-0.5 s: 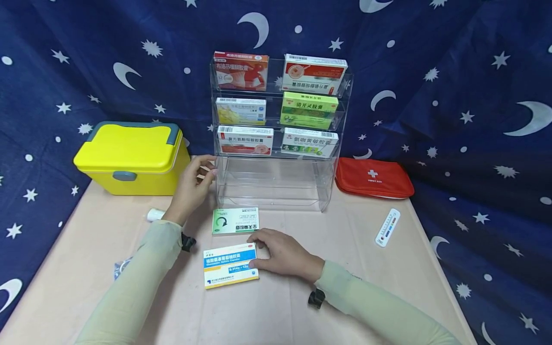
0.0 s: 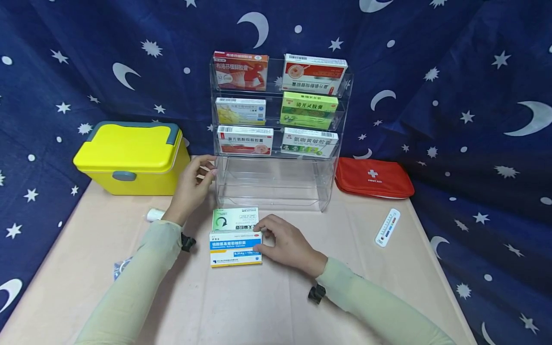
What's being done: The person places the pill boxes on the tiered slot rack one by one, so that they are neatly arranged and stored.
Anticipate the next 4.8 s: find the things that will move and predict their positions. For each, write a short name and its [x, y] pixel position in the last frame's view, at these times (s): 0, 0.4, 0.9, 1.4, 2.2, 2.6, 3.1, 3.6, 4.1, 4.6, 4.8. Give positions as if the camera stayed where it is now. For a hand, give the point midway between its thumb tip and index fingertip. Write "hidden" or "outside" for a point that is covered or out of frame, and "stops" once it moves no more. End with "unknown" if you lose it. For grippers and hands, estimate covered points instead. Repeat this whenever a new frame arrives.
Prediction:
blue and white pill box: [235, 249] [234, 254] [241, 219] [252, 160] [246, 168] stops
right hand: [259, 243] [261, 254] [271, 215] [277, 159] [271, 167] [273, 181] [251, 234] [254, 238] [259, 226] [260, 223] [259, 227]

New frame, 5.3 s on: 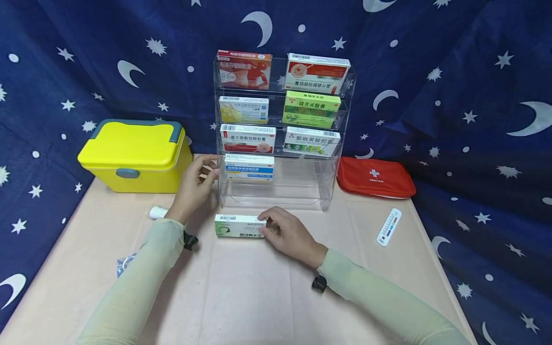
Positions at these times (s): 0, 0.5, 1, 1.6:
green and white pill box: [241, 226] [300, 172] [299, 164] [302, 166]
right hand: [265, 226] [325, 169] [322, 159] [327, 161]

